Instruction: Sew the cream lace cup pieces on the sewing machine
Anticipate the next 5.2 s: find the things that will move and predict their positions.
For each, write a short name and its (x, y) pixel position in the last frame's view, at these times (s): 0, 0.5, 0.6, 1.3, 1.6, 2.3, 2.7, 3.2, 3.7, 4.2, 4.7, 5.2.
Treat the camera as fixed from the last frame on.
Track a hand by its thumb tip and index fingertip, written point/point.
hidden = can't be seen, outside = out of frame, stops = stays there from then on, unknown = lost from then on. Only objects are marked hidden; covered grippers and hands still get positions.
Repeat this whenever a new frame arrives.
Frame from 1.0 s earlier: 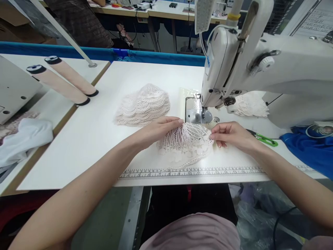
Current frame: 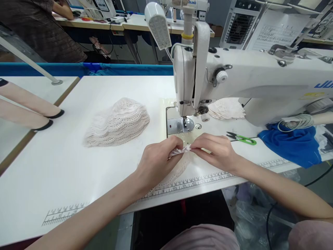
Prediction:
cream lace cup piece: (176, 165) (174, 159) (176, 155) (168, 132) (166, 130) (170, 126) (169, 124) (170, 124) (170, 126) (180, 128) (181, 127) (173, 123)
left hand: (180, 149)/(180, 150) (183, 139)/(180, 139) (182, 136)/(180, 126) (189, 148)/(188, 133) (190, 146)/(187, 130) (189, 146)/(188, 130) (189, 145)/(188, 129) (188, 142)/(188, 127) (173, 144)/(178, 146) (173, 126)/(181, 128) (184, 130)/(185, 134) (179, 142)/(187, 136)
right hand: (195, 149)/(190, 151) (189, 135)/(189, 139) (190, 132)/(190, 135) (195, 133)/(189, 131) (194, 132)/(188, 129) (195, 132)/(188, 129) (196, 132)/(189, 128) (195, 131)/(189, 127) (196, 136)/(186, 134) (189, 130)/(186, 131) (190, 129)/(188, 129) (193, 132)/(191, 137)

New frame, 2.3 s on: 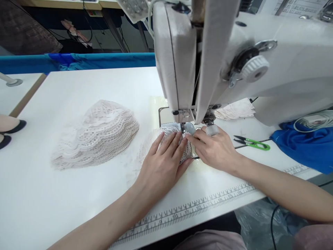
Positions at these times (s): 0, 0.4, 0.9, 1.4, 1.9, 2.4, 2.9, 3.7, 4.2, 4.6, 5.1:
cream lace cup piece: (165, 135) (163, 133) (165, 133) (165, 136) (178, 138) (180, 136) (169, 132) (169, 129) stops
left hand: (191, 159)/(188, 138) (191, 159)/(188, 138) (190, 154)/(188, 135) (170, 161)/(177, 161) (169, 137)/(179, 138) (183, 142)/(185, 145) (178, 157)/(187, 148) (181, 151)/(186, 141) (185, 159)/(189, 148) (185, 158)/(189, 146) (184, 155)/(189, 142)
right hand: (197, 141)/(189, 136) (198, 140)/(190, 136) (197, 139)/(190, 134) (199, 147)/(186, 145) (190, 140)/(185, 139) (190, 138)/(188, 137) (195, 142)/(192, 148) (194, 138)/(192, 143) (196, 144)/(188, 143) (197, 143)/(188, 142) (198, 140)/(188, 139)

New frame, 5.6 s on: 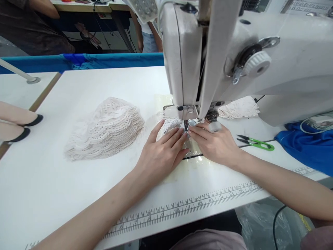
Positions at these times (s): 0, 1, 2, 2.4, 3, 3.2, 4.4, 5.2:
cream lace cup piece: (172, 125) (173, 122) (188, 141) (191, 138) (191, 138) (191, 138) (193, 130) (193, 128)
left hand: (187, 148)/(192, 136) (185, 145)/(186, 133) (175, 143)/(187, 135) (178, 146)/(191, 139) (176, 147)/(190, 140) (176, 146)/(190, 140) (179, 146)/(190, 140) (179, 145)/(189, 138)
right hand: (199, 136)/(190, 134) (201, 135)/(192, 133) (195, 145)/(189, 140) (199, 136)/(192, 128) (198, 137)/(192, 132) (198, 138)/(192, 135) (199, 141)/(193, 143) (200, 140)/(193, 141)

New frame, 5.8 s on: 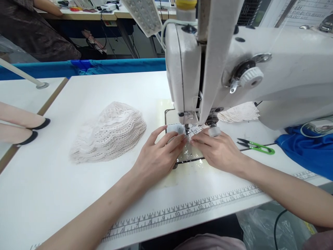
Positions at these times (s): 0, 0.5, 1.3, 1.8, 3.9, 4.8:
cream lace cup piece: (194, 131) (191, 131) (189, 132) (184, 136) hidden (90, 127)
left hand: (179, 146)/(190, 140) (177, 145)/(187, 138) (178, 142)/(186, 133) (179, 141)/(187, 132) outside/(138, 222) (100, 107)/(100, 110)
right hand: (202, 142)/(194, 143) (201, 142)/(191, 141) (202, 139)/(190, 136) (203, 138)/(193, 132) unknown

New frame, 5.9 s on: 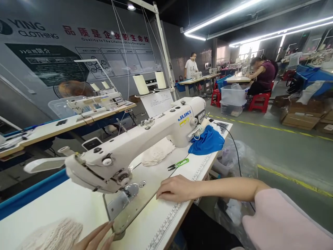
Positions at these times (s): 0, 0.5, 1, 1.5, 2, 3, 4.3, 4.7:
cream lace cup piece: (158, 151) (158, 151) (158, 151) (157, 154) (153, 162) (140, 227) (132, 236) (131, 240)
right hand: (160, 197)/(156, 199) (158, 204)/(158, 204) (166, 184)/(163, 187) (168, 158)/(164, 159) (151, 164)/(155, 164) (132, 207)/(131, 207) (130, 212)/(124, 218) (133, 221)/(138, 222)

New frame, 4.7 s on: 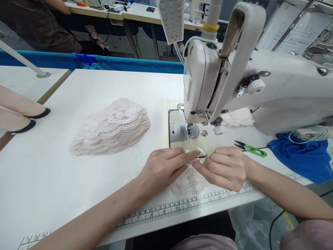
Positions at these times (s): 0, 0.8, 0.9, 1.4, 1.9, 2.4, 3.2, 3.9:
cream lace cup piece: (190, 179) (197, 166) (197, 164) (196, 155) (195, 153) (195, 151) (196, 140) (196, 140)
left hand: (187, 158)/(198, 154) (189, 159)/(192, 152) (190, 160)/(192, 151) (188, 152)/(193, 143) (189, 149)/(193, 141) (188, 148)/(193, 139) (187, 160)/(185, 161) (189, 146)/(187, 149)
right hand: (198, 165)/(200, 170) (193, 140)/(191, 142) (195, 136)/(195, 137) (201, 142)/(194, 136) (202, 140)/(198, 139) (204, 138)/(198, 135) (203, 159)/(206, 161) (203, 147)/(201, 150)

